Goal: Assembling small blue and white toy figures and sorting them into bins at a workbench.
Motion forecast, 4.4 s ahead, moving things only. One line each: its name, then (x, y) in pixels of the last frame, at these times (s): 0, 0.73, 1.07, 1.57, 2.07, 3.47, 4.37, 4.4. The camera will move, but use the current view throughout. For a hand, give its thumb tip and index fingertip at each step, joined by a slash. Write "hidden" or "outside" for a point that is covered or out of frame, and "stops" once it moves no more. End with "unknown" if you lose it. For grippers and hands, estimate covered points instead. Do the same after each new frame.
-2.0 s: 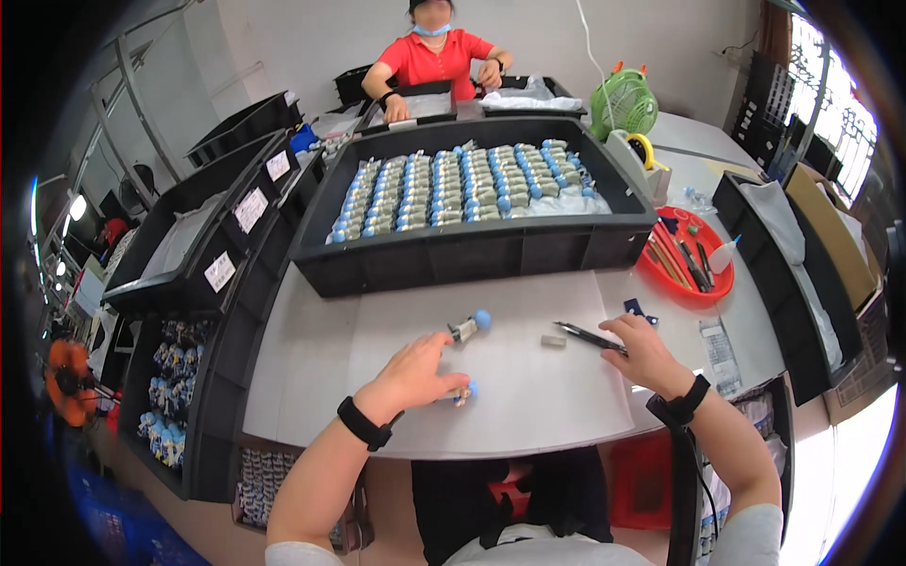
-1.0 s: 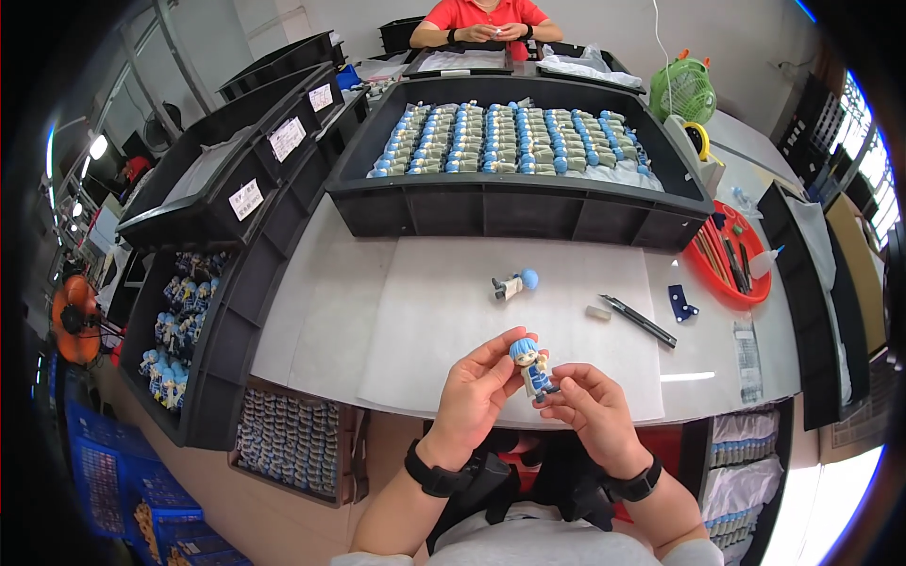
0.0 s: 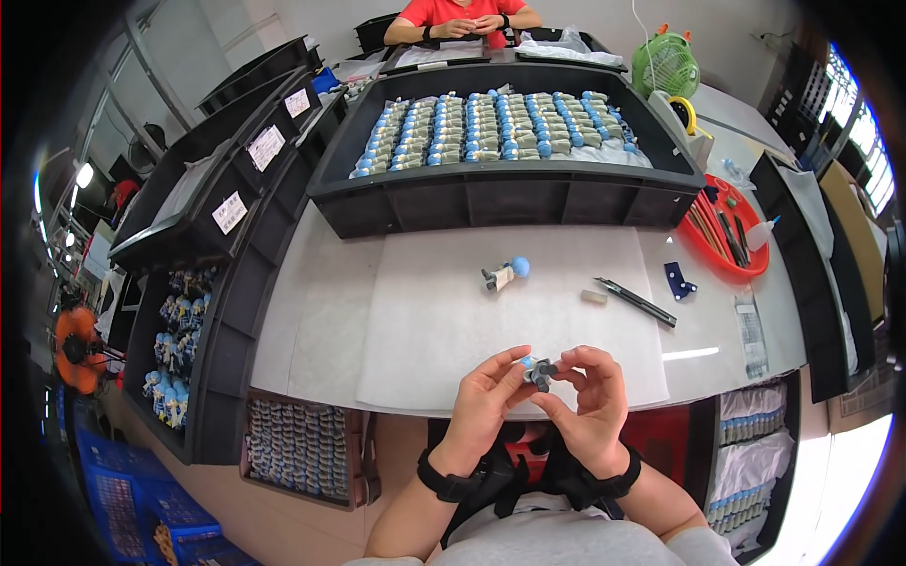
blue-haired toy figure: (537, 372) (615, 374) (786, 465) (758, 491) hidden hidden hidden hidden
blue-haired toy figure: (505, 275) (505, 275) (505, 275) (505, 275) (505, 275) (520, 353) (530, 354) (530, 354)
left hand: (521, 367)/(529, 347) (563, 402)/(552, 360) (522, 365)/(518, 340) (518, 364)/(519, 347) (534, 364)/(537, 342) (501, 350)/(507, 322) (520, 356)/(525, 338) (522, 356)/(524, 338)
right hand: (538, 399)/(574, 354) (616, 391)/(619, 352) (779, 470)/(790, 462) (755, 492)/(758, 487) (791, 456)/(795, 453) (544, 364)/(540, 342) (538, 381)/(562, 333) (538, 382)/(562, 333)

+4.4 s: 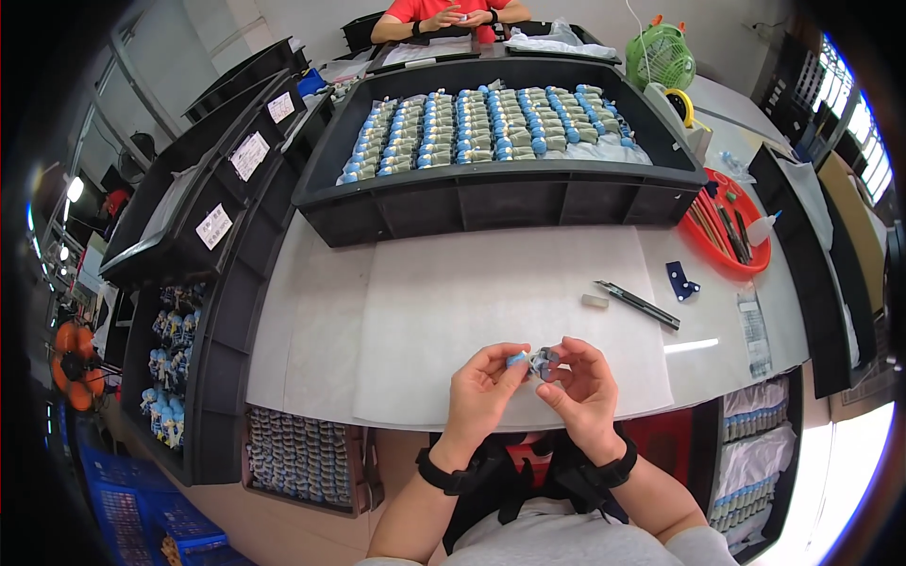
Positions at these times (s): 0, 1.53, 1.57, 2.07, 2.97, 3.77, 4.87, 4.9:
blue-haired toy figure: (531, 362) (783, 486) (780, 487) (769, 484) hidden hidden hidden hidden
left hand: (522, 366)/(524, 346) (513, 371)/(509, 344) (513, 371)/(509, 344) (499, 369)/(496, 344) (496, 366)/(489, 345) (494, 367)/(489, 345) (524, 376)/(526, 357) (528, 373)/(533, 354)
right hand: (539, 392)/(563, 341) (781, 485)/(785, 484) (778, 488)/(782, 487) (767, 486)/(768, 484) (714, 524)/(713, 511) (742, 500)/(747, 494) (750, 428)/(743, 421) (735, 430)/(730, 422)

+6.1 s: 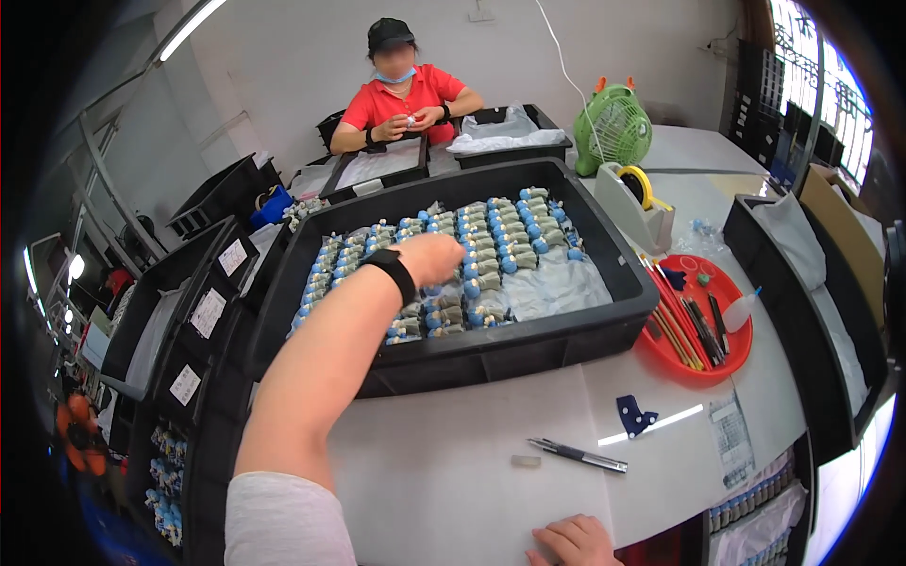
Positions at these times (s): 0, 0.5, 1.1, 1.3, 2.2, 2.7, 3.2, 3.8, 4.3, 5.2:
blue-haired toy figure: hidden (416, 531) (461, 531) (456, 531) (455, 527) (456, 527) (457, 530) (456, 531) (456, 531) (460, 538)
small grey eraser block: (525, 461) (525, 461) (531, 457) (508, 490) (463, 505) (462, 509) (474, 503) (466, 513) (469, 511) (496, 471)
left hand: (448, 269)/(446, 263) (429, 515)/(423, 503) (471, 532)/(460, 515) (467, 531)/(456, 519) (468, 526)/(437, 509) (470, 528)/(441, 509) (470, 531)/(443, 509) (471, 531)/(442, 507) (470, 529)/(441, 506) (468, 540)/(444, 512)
right hand: (537, 548)/(543, 532) (540, 555)/(536, 535) (540, 467)/(532, 455) (522, 493)/(513, 487) (472, 510)/(465, 491) (475, 511)/(470, 495) (482, 507)/(479, 493) (480, 510)/(482, 496) (482, 509)/(485, 496) (488, 512)/(494, 495)

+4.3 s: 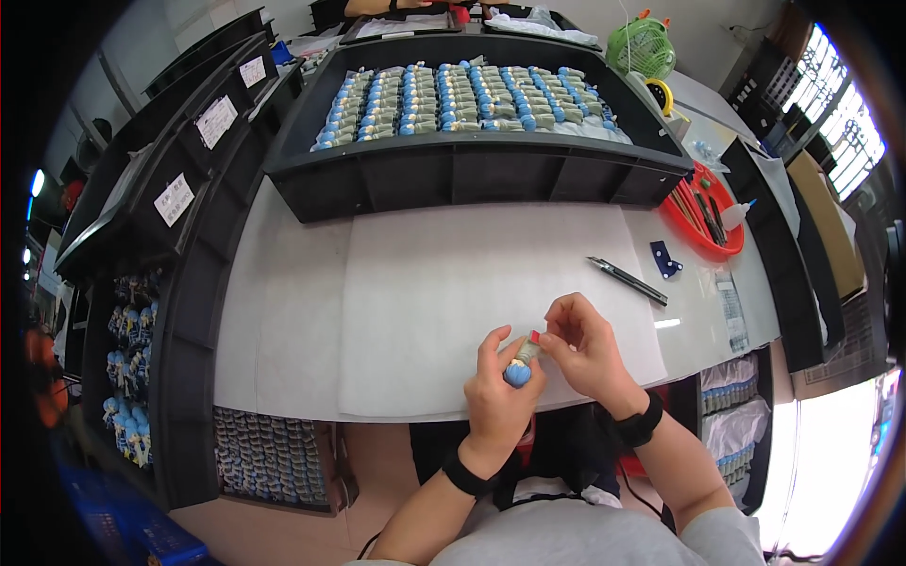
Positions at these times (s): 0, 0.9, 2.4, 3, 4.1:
blue-haired toy figure: (522, 362) (530, 369) (531, 359) (560, 376) (741, 451)
small grey eraser block: (535, 337) (563, 290) stops
left hand: (536, 360)/(507, 331) (536, 373)/(514, 335) (512, 355)/(516, 329) (551, 391)/(560, 361) (558, 351)/(562, 335)
right hand: (548, 334)/(555, 316) (564, 330)/(560, 317) (551, 377)/(561, 336) (575, 385)/(558, 360) (742, 449)/(744, 449)

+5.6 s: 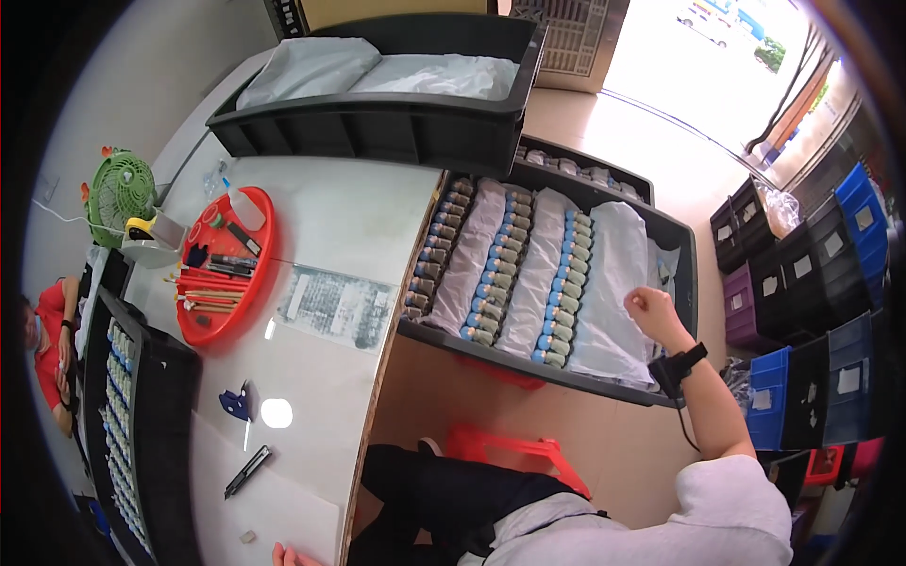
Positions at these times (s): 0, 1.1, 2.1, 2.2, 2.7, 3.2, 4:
left hand: (296, 556)/(285, 549) (290, 558)/(287, 550) (262, 534)/(262, 525) (238, 534)/(239, 525) (219, 456)/(213, 446) (677, 354)/(670, 346) (771, 220)/(766, 219)
right hand: (626, 305)/(628, 301) (621, 233)/(629, 224) (652, 354)/(652, 362) (683, 378)/(675, 397) outside (697, 519)/(695, 517) (754, 424)/(752, 422)

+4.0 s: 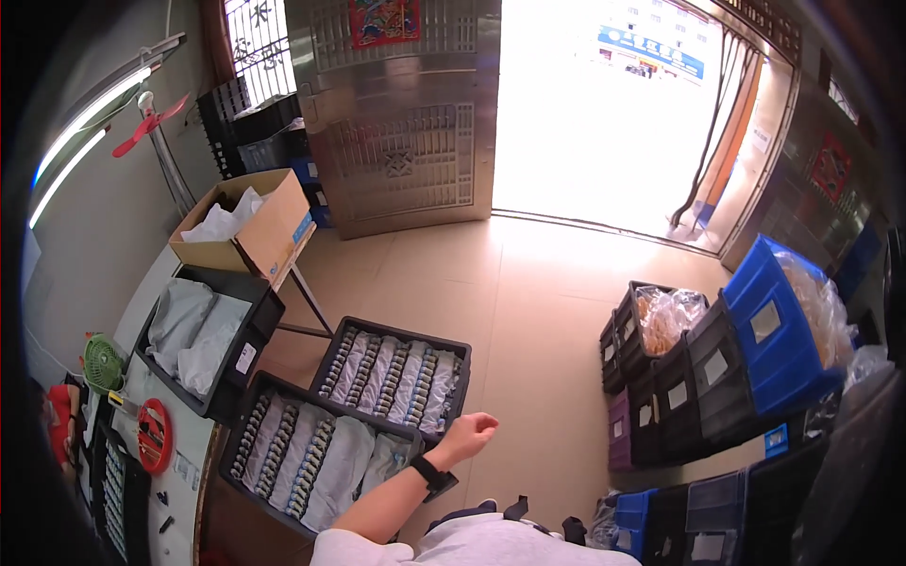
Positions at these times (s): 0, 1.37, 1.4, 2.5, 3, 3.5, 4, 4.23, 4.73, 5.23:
white tissue paper sheets: (226, 218) (226, 218) (226, 218) (250, 224) (244, 207) stops
left hand: (492, 428)/(495, 424) (321, 264)/(315, 264) (317, 258)/(312, 259) (261, 208)/(258, 205) (259, 203)/(256, 199) (259, 197)/(256, 193) (268, 190)/(266, 187) (266, 190)/(264, 187) (261, 187)/(258, 178) (268, 191)/(266, 182)
right hand: (612, 565)/(613, 561) (411, 195)/(407, 196) (403, 192)/(399, 193) (273, 195)/(270, 194) (262, 184)/(257, 183) (258, 181)/(254, 184) (264, 181)/(258, 186) (268, 181)/(261, 184) (248, 182)/(251, 185) (252, 182)/(248, 184)

